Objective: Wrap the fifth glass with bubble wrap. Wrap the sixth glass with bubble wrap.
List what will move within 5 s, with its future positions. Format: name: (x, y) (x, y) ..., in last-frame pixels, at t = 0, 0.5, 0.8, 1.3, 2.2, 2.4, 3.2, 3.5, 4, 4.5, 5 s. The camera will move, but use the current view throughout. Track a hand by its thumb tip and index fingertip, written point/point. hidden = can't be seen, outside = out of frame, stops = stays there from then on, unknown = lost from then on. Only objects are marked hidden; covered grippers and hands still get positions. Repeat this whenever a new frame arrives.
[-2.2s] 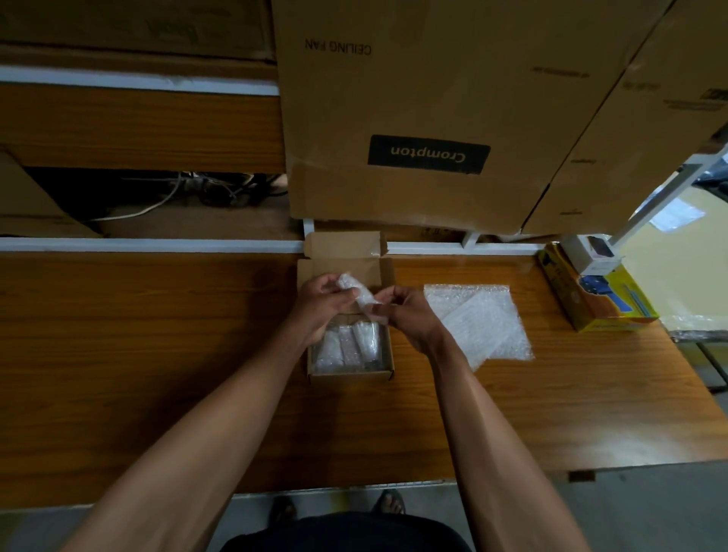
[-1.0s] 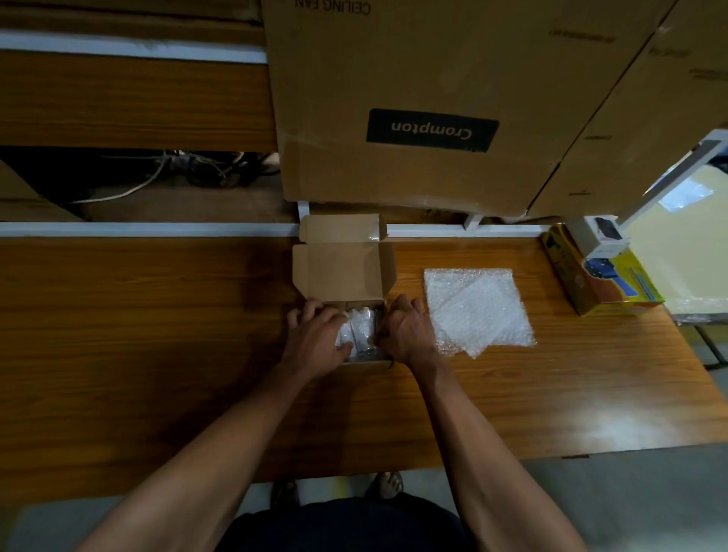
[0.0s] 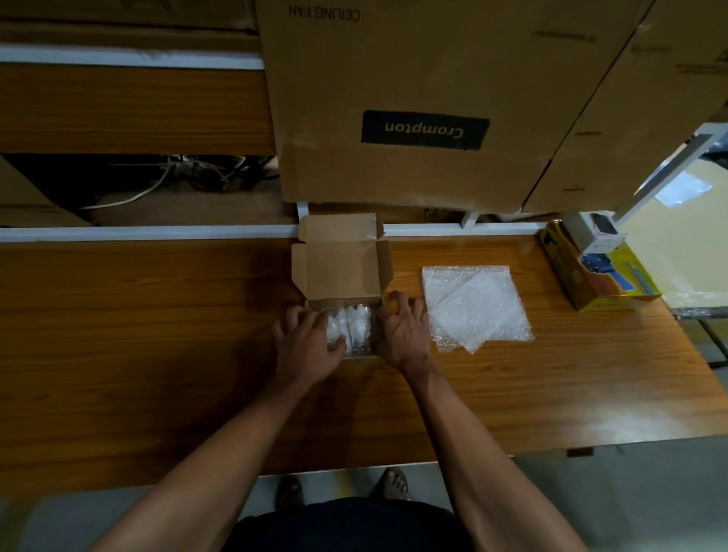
bubble wrap piece: (340, 326) (339, 328) (358, 318) (345, 335) stops
bubble wrap sheet: (471, 311) (471, 311) (471, 311) (474, 304) (477, 295) (472, 291) (420, 277) (394, 276) (382, 282) (378, 281) (380, 293)
left hand: (342, 338)/(323, 317) (341, 343)/(327, 314) (368, 322)/(363, 304) (452, 309)/(443, 295) (462, 282)/(460, 277) (449, 277)/(452, 274) (397, 267)/(396, 262) (377, 263)/(376, 267) (365, 271)/(362, 281) (366, 267)/(360, 272) (355, 274)/(358, 263)
right hand: (371, 342)/(377, 309) (364, 342)/(373, 312) (396, 313)/(402, 299) (473, 332)/(482, 317) (508, 298)/(511, 306) (491, 293)/(479, 296) (434, 271)/(431, 283) (424, 266)/(431, 257) (421, 264)/(418, 272) (406, 267)/(408, 265) (407, 272)/(404, 263)

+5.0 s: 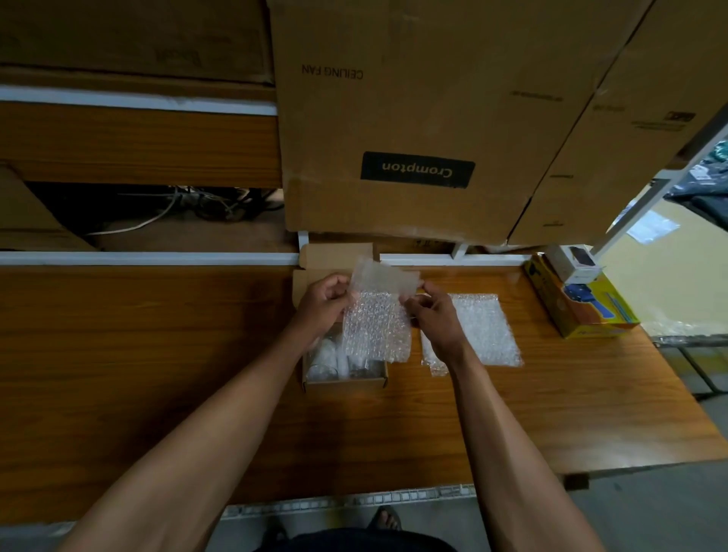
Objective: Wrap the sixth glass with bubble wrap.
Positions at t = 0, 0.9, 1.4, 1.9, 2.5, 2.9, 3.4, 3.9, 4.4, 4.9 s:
bubble wrap sheet: (378, 315) (378, 321) (373, 317) (368, 318) (358, 317) (356, 320) (351, 322) (330, 315) (306, 341) (316, 349)
left hand: (354, 298)/(357, 287) (359, 298)/(354, 285) (355, 298)/(352, 292) (340, 310)/(341, 305) (333, 298)/(337, 304) (334, 318)/(332, 309) (332, 319)/(332, 312) (328, 315)/(321, 310) (301, 331)/(296, 320) (313, 338)/(312, 329)
right hand: (403, 296)/(400, 288) (400, 306)/(406, 286) (394, 305)/(393, 296) (395, 305)/(385, 298) (384, 301)/(375, 302) (380, 313)/(379, 307) (374, 320)/(374, 315) (341, 335)/(341, 322) (320, 361)/(317, 350) (332, 360)/(328, 348)

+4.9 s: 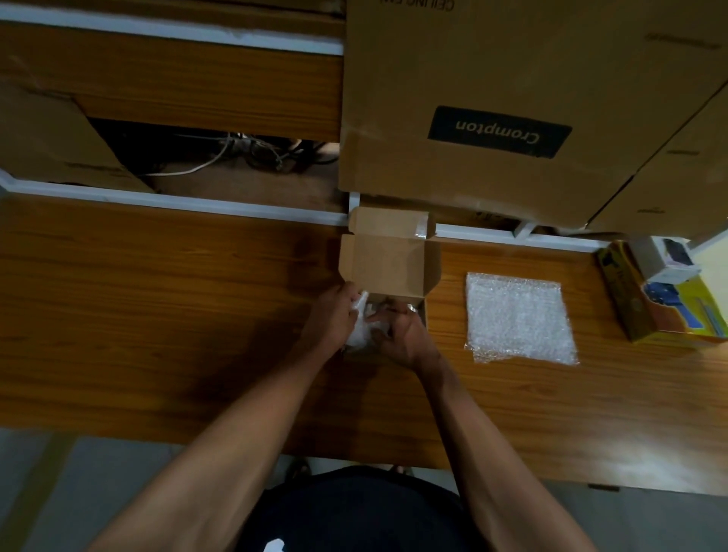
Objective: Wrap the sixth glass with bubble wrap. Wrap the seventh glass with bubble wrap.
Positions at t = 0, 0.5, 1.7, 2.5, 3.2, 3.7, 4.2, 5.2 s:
left hand: (356, 309)/(356, 299) (361, 322)/(359, 302) (355, 330)/(358, 301) (357, 342)/(347, 322) (354, 351)/(351, 336) (363, 346)/(361, 320) (375, 344)/(360, 317) (373, 336)/(360, 317)
right hand: (374, 334)/(370, 321) (375, 338)/(375, 320) (372, 338)/(373, 322) (377, 336)/(376, 321) (377, 337)/(374, 322) (379, 339)/(374, 324) (379, 339)/(383, 316) (387, 349)/(384, 318)

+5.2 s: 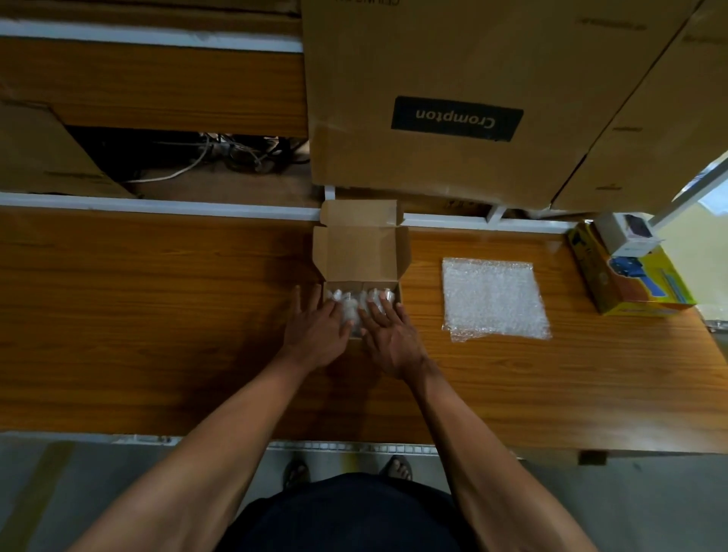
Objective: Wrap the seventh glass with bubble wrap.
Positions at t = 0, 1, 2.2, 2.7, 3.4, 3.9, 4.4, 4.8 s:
bubble wrap sheet: (337, 298) (333, 315) stops
bubble wrap sheet: (494, 298) (498, 287) (497, 297) (495, 291) (472, 259) (445, 280) (433, 268) (433, 259)
left hand: (350, 319)/(338, 303) (480, 320)/(477, 302) (468, 290)/(464, 267) (479, 276)/(483, 268) (465, 208)/(445, 192) (436, 261)/(418, 246) (422, 258)/(424, 238) (421, 245)/(416, 233)
right hand: (363, 330)/(360, 302) (508, 311)/(525, 307) (501, 315)/(532, 297) (499, 300)/(532, 266) (487, 253)/(484, 256) (466, 258)/(482, 253) (451, 268)/(451, 252) (453, 244)/(455, 250)

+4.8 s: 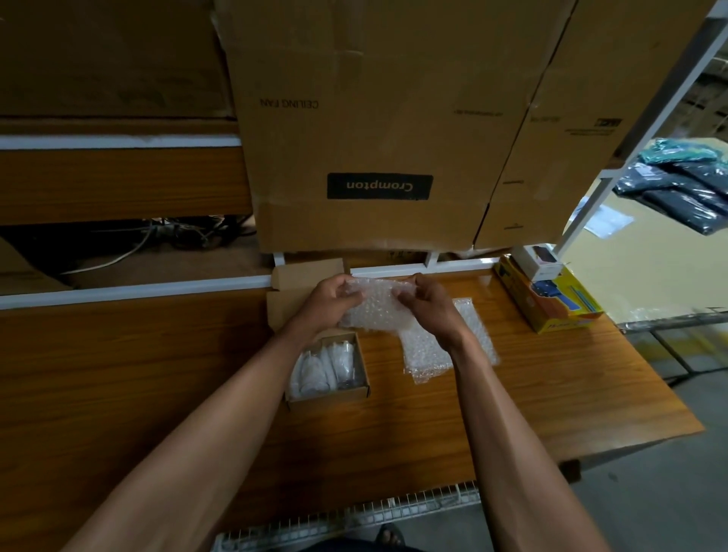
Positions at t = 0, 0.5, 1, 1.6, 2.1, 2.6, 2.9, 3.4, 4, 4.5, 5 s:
bubble wrap sheet: (380, 305) (374, 315) (373, 311) (365, 310) (361, 303) (358, 302) (359, 304) (346, 316) (354, 323) (356, 326) (352, 331)
left hand: (368, 294)/(362, 285) (358, 303)/(364, 292) (361, 302)/(359, 285) (349, 304)/(354, 295) (348, 301)/(347, 294) (349, 306)/(346, 296) (345, 309)/(346, 303) (337, 315)/(335, 301) (344, 311)/(339, 307) (348, 321)/(342, 311) (355, 330)/(354, 317)
right hand: (395, 289)/(398, 295) (393, 305)/(392, 300) (396, 302)/(387, 294) (382, 305)/(377, 299) (373, 304)/(370, 288) (373, 306)/(370, 297) (373, 310)/(371, 304) (363, 323)/(361, 311) (351, 320)/(351, 311) (357, 321)/(354, 310) (363, 327)/(359, 318)

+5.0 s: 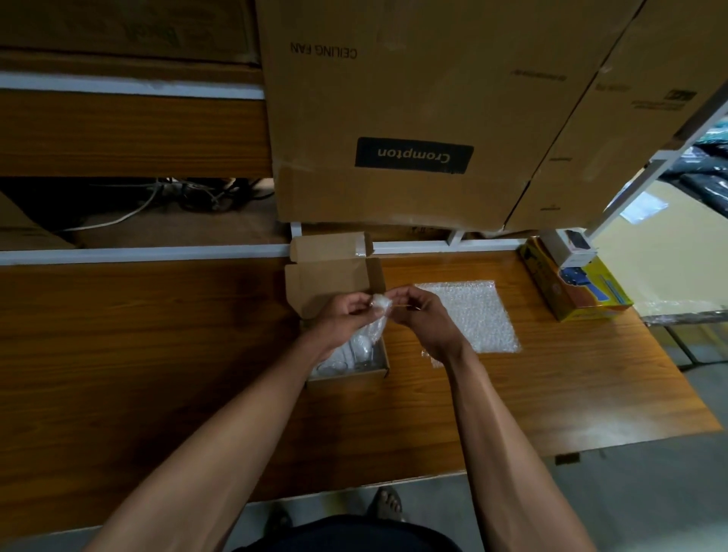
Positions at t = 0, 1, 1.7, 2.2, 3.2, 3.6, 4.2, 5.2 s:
bubble wrap sheet: (378, 314) (373, 311) (373, 324) (370, 327) (370, 339) stops
left hand: (381, 314)/(380, 300) (358, 315)/(357, 295) (358, 353)/(362, 334) (349, 357)/(360, 334) stops
right hand: (390, 310)/(385, 300) (378, 326)/(383, 319) (372, 340)/(380, 343) (376, 345)/(380, 339) (374, 346)/(376, 335) (370, 353)/(371, 326) (368, 343)/(375, 316) (373, 354)/(376, 326)

